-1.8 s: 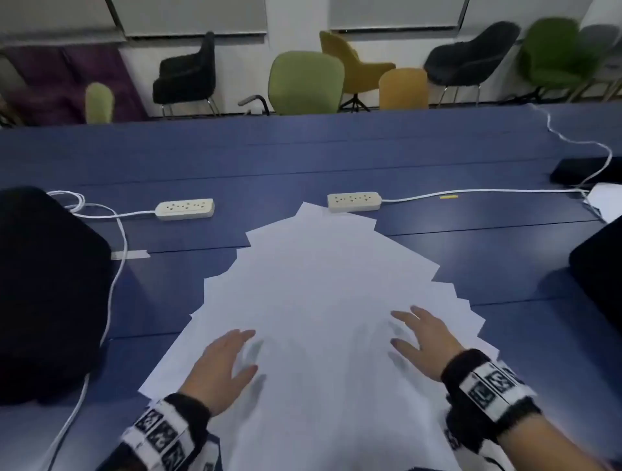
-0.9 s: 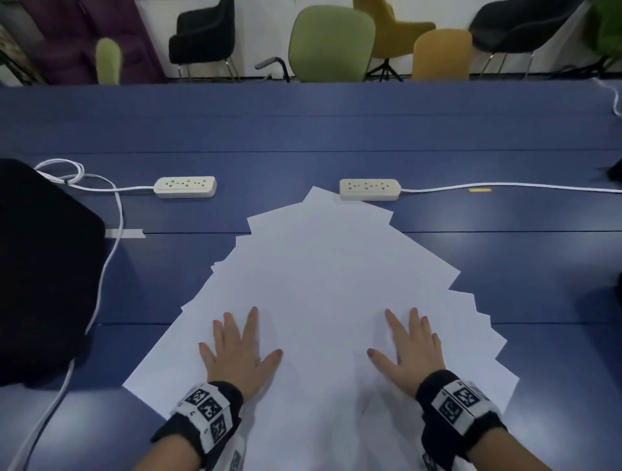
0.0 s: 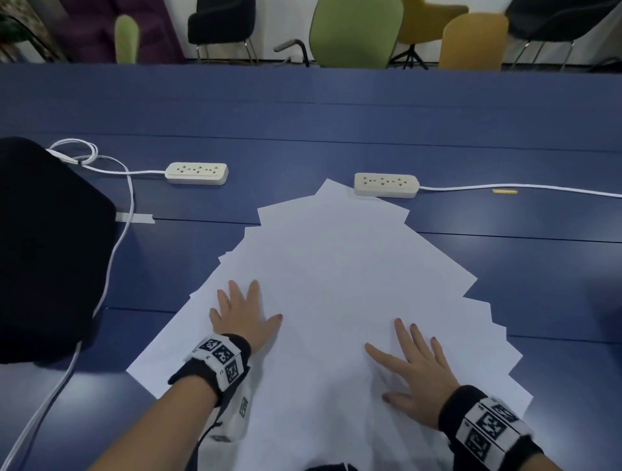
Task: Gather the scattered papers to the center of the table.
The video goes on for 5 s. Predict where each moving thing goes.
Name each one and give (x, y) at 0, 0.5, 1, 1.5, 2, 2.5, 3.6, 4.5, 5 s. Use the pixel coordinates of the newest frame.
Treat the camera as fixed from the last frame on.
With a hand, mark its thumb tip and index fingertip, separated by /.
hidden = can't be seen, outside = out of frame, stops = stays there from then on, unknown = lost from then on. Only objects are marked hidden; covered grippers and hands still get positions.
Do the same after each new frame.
left hand: (278, 311)/(253, 278) (298, 345)/(280, 285) (287, 292)/(287, 277) (258, 283)/(256, 296) (284, 309)/(285, 284) (223, 309)/(203, 290) (249, 351)/(244, 324) (279, 341)/(279, 327) (285, 339)/(280, 326)
right hand: (380, 393)/(367, 350) (352, 338)/(363, 288) (366, 339)/(371, 325) (400, 311)/(403, 313) (374, 316)/(397, 289) (386, 329)/(387, 318) (387, 331)/(391, 326) (411, 291)/(435, 281) (439, 312)/(471, 299)

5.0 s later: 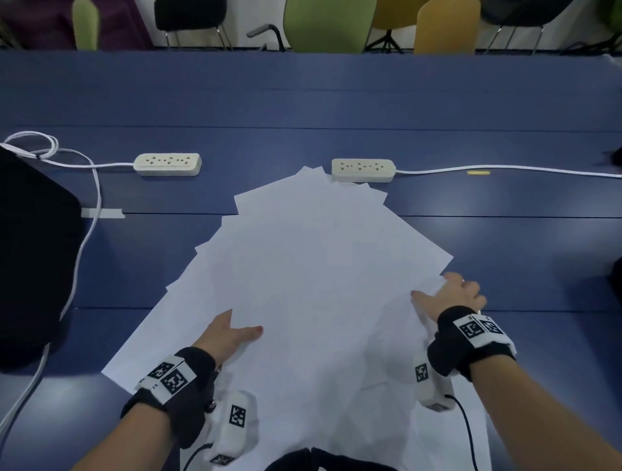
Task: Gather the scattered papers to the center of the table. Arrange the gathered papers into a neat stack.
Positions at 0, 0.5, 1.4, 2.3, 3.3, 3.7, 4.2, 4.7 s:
bunch of white paper sheets: (316, 311) (316, 307) (327, 293) (386, 188) (342, 259) (316, 299) (319, 297) (321, 304)
left hand: (265, 328)/(260, 316) (265, 331)/(263, 318) (262, 334)/(259, 322) (245, 328)/(244, 315) (249, 328)/(251, 318) (256, 326)/(248, 313) (267, 332)/(260, 312) (266, 326)/(260, 310)
right hand: (417, 293)/(447, 278) (387, 302)/(399, 289) (411, 297)/(407, 296) (472, 207)/(472, 197) (397, 305)/(397, 294) (387, 317)/(401, 314) (415, 313)/(425, 319) (408, 274)/(427, 285)

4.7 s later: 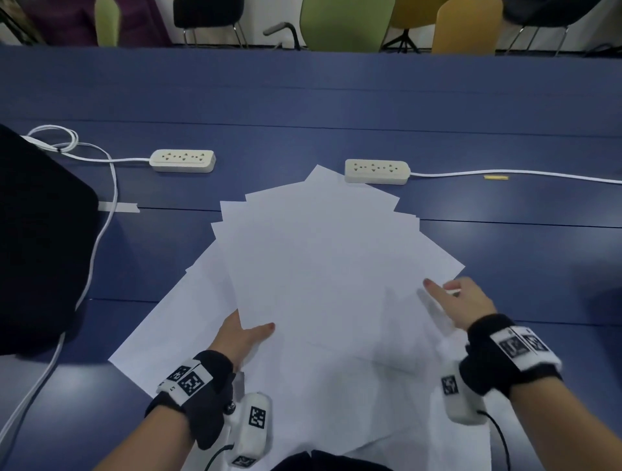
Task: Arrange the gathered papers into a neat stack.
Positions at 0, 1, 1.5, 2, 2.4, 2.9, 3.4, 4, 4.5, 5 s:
bunch of white paper sheets: (330, 306) (321, 296) (337, 299) (326, 310) (327, 302) (332, 291) (348, 318) (349, 315) stops
left hand: (275, 325)/(269, 308) (277, 315)/(274, 300) (275, 313)/(271, 306) (276, 297)/(262, 307) (281, 322)/(276, 301) (277, 310)/(275, 286) (193, 303)/(160, 289) (197, 304)/(161, 272) (204, 334)/(147, 337) (229, 304)/(181, 298)
right hand: (420, 279)/(439, 291) (346, 310)/(368, 276) (416, 271)/(411, 254) (374, 289)/(374, 263) (377, 291)/(393, 271) (376, 298)/(365, 280) (387, 320)/(387, 305) (387, 315)/(389, 301) (383, 314)/(390, 303) (388, 320)/(388, 307)

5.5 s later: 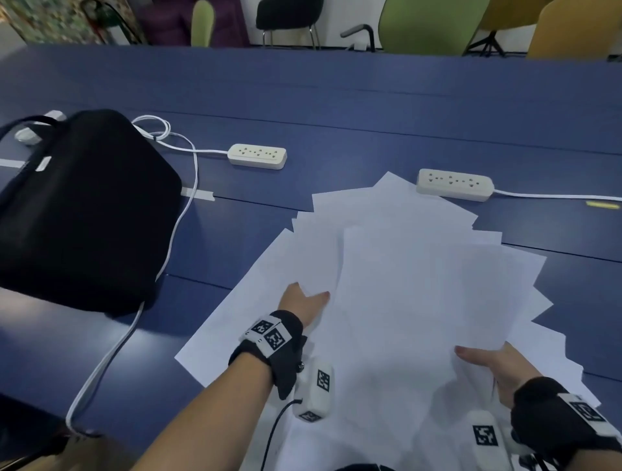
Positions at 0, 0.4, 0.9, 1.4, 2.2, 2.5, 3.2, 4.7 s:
bunch of white paper sheets: (413, 330) (394, 323) (369, 290) (393, 311) (400, 319) (398, 331) (395, 335) (406, 328)
left hand: (322, 291)/(306, 289) (288, 293)/(281, 290) (235, 213)/(238, 203) (332, 300)/(308, 286) (322, 288)/(308, 284) (306, 290)/(295, 263) (319, 294)/(292, 260) (363, 292)/(334, 249)
right hand: (452, 349)/(454, 330) (451, 349)/(455, 335) (451, 350)/(455, 336) (459, 366)/(455, 362) (456, 335)/(458, 326) (460, 344)/(462, 336) (452, 334)/(457, 332) (466, 343)/(469, 336)

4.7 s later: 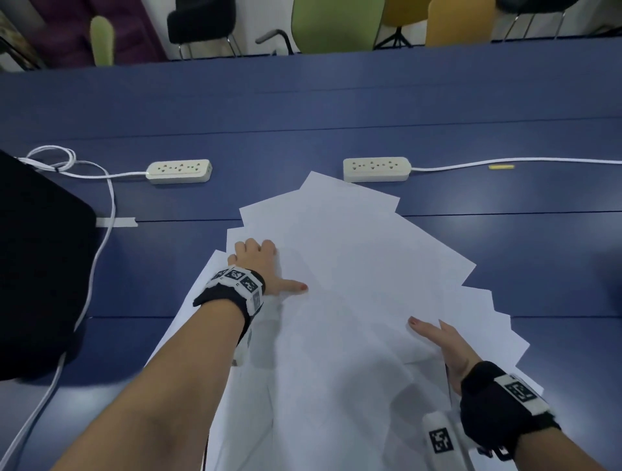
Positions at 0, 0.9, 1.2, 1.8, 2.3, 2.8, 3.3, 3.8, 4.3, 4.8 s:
bunch of white paper sheets: (350, 316) (349, 326) (360, 324) (371, 300) (371, 316) (361, 318) (337, 327) (332, 333) (340, 338) (346, 342)
left hand: (306, 290)/(272, 253) (278, 315)/(259, 291) (296, 318)/(271, 292) (283, 300)/(301, 311) (283, 267)/(302, 285) (187, 336)/(161, 322) (207, 345)/(202, 340) (210, 379)/(205, 367) (189, 359)/(161, 339) (266, 370)/(228, 346)
right hand: (399, 316)/(408, 309) (391, 340)/(394, 319) (397, 346)/(398, 326) (418, 346)/(406, 333) (419, 357)/(401, 325) (404, 326)/(416, 325) (406, 334)/(400, 343) (408, 341)/(397, 333) (412, 334)/(403, 335) (403, 350)/(395, 333)

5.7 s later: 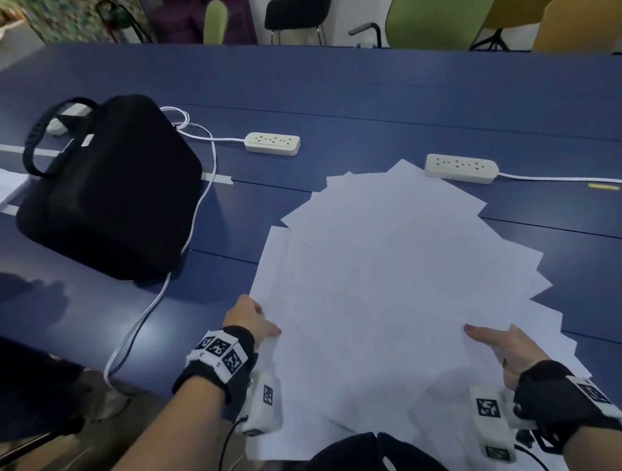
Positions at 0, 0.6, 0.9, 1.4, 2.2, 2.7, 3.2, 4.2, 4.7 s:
bunch of white paper sheets: (394, 316) (390, 315) (396, 317) (388, 299) (410, 304) (418, 302) (422, 294) (440, 302) (411, 317)
left hand: (279, 331)/(260, 311) (243, 227)/(257, 222) (271, 223)/(283, 219) (488, 140)/(512, 163) (364, 227)/(355, 199) (307, 242)/(280, 218) (332, 260)/(315, 249) (362, 330)/(367, 310) (370, 306)/(356, 288)
right hand: (464, 327)/(459, 315) (472, 339)/(471, 325) (465, 334)/(462, 320) (452, 318)/(445, 309) (475, 314)/(474, 299) (474, 321)/(474, 311) (479, 313)/(479, 304) (485, 315)/(490, 306) (452, 340)/(448, 316)

